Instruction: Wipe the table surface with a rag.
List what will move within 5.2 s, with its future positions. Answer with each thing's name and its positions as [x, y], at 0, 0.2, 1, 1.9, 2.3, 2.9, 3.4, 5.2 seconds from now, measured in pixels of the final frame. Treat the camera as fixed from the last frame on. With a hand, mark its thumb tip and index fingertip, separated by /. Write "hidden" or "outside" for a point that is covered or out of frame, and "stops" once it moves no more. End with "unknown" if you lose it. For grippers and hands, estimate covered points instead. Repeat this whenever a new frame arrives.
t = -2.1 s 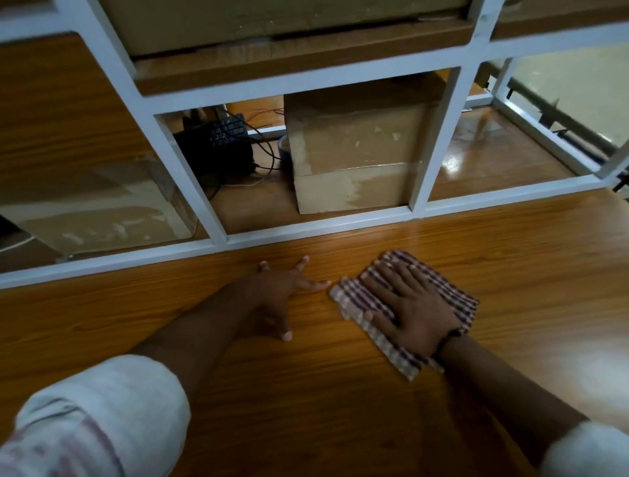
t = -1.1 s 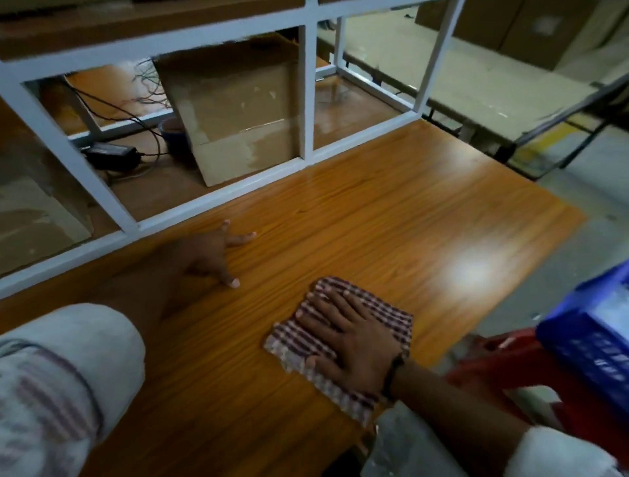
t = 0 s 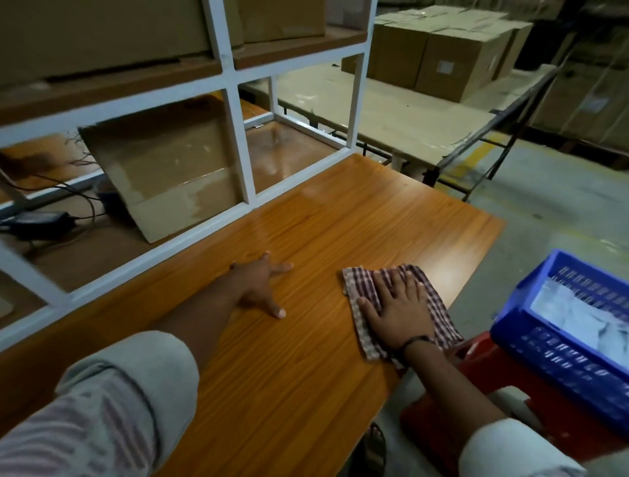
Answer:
red and white checkered rag: [398, 312] [371, 286] [356, 182] [379, 217] [371, 270] [441, 253] [436, 220] [378, 291]
left hand: [282, 316]/[289, 261] [294, 295]/[295, 244] [294, 289]/[296, 242] [299, 290]/[297, 242] [301, 292]/[295, 243] [356, 270]/[359, 226] [357, 269]/[361, 224] [223, 418]/[202, 339]
right hand: [363, 296]/[380, 270] [339, 280]/[347, 251] [333, 180]/[337, 167] [357, 219]/[352, 200] [345, 274]/[341, 246] [411, 240]/[420, 223] [409, 214]/[414, 196] [344, 296]/[346, 262]

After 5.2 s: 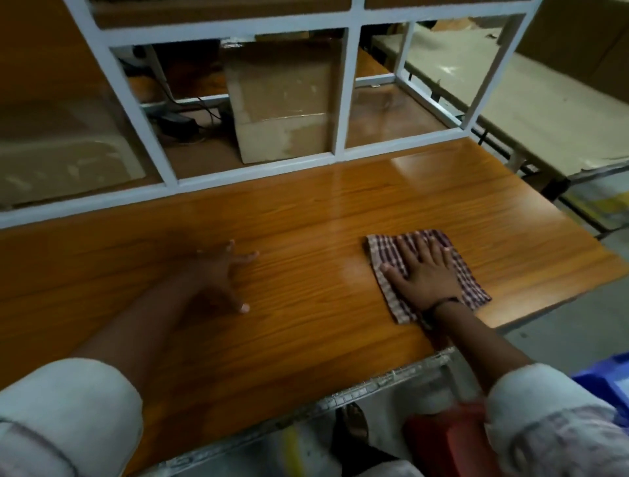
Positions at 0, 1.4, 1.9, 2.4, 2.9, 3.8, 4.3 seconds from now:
red and white checkered rag: [424, 276] [376, 235] [354, 305] [341, 296] [321, 255] [232, 228] [220, 294]
left hand: [245, 314]/[252, 251] [255, 305]/[251, 248] [222, 331]/[233, 264] [224, 329]/[231, 263] [183, 328]/[171, 266] [138, 334]/[150, 271] [122, 351]/[147, 276]
right hand: [386, 266]/[403, 237] [345, 237]/[349, 211] [323, 310]/[322, 273] [310, 307]/[305, 268] [296, 268]/[283, 238] [197, 235]/[200, 209] [181, 301]/[190, 263]

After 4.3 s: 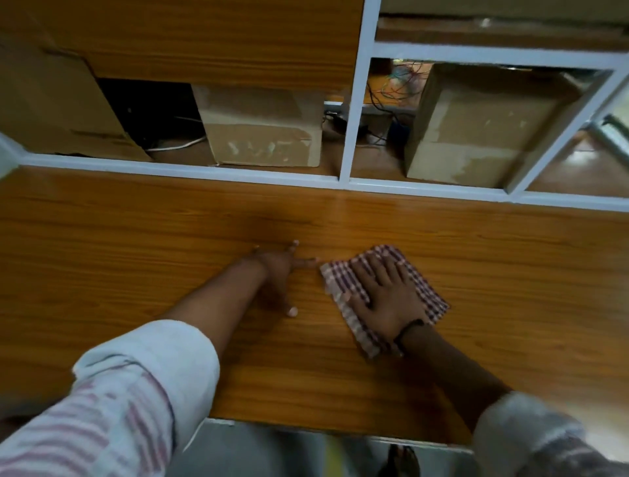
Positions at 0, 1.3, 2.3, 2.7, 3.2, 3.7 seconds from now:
red and white checkered rag: [382, 299] [338, 243] [322, 245] [288, 329] [259, 345] [238, 277]
left hand: [290, 316]/[315, 257] [185, 308]/[212, 247] [182, 303]/[211, 245] [144, 332]/[185, 266] [110, 340]/[159, 273] [64, 325]/[115, 258]
right hand: [350, 292]/[358, 260] [306, 236]/[318, 213] [293, 242]/[306, 217] [251, 318]/[279, 281] [221, 323]/[260, 292] [198, 265]/[234, 238]

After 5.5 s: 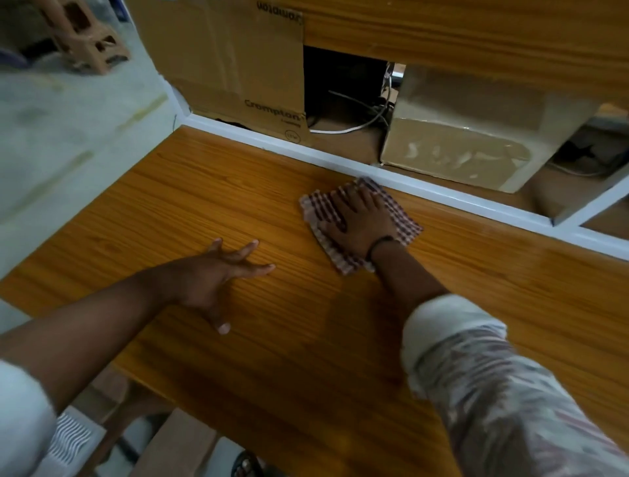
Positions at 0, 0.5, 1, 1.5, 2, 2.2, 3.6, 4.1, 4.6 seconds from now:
red and white checkered rag: hidden hidden [373, 288] [343, 366] [299, 413] [372, 390] [265, 185] [234, 167] [244, 266]

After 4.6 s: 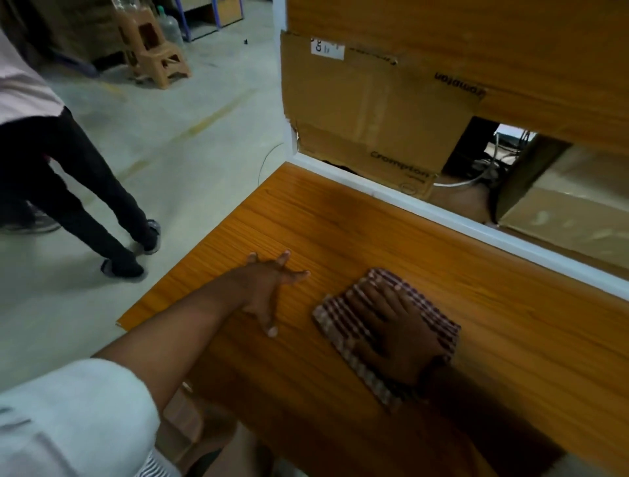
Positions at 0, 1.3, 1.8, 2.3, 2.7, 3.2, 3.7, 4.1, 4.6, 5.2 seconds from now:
red and white checkered rag: [386, 332] [321, 213] [298, 190] [321, 240] [290, 284] [212, 306] [172, 337] [133, 358] outside outside
right hand: [350, 342]/[351, 297] [294, 215]/[306, 190] [274, 196]/[280, 175] [294, 237]/[307, 209] [265, 278]/[279, 243] [194, 289]/[210, 258] [196, 323]/[211, 288] [169, 351]/[167, 309] [68, 427]/[63, 397] [96, 468]/[90, 458]

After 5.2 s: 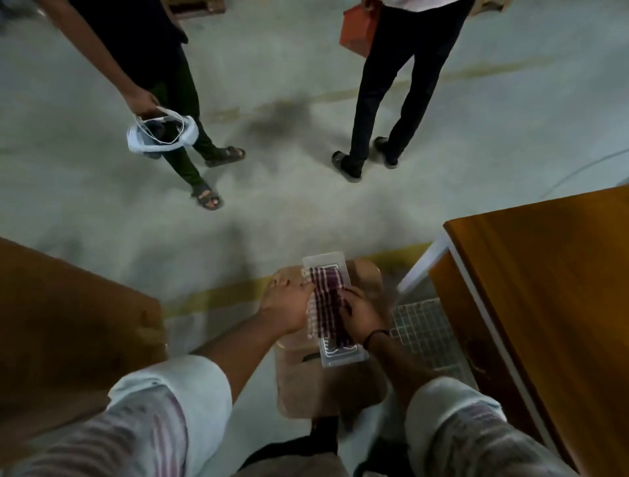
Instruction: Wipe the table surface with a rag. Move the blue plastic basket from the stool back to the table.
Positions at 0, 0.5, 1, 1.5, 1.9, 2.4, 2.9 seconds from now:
red and white checkered rag: [327, 305] [328, 312] [332, 318] [352, 358] hidden hidden hidden
left hand: [303, 306]/[312, 283] [309, 325]/[313, 301] [308, 325]/[315, 303] [404, 294]/[426, 260] outside unknown
right hand: [341, 305]/[336, 294] [345, 319]/[342, 314] [343, 327]/[343, 295] [446, 312]/[477, 268] outside unknown

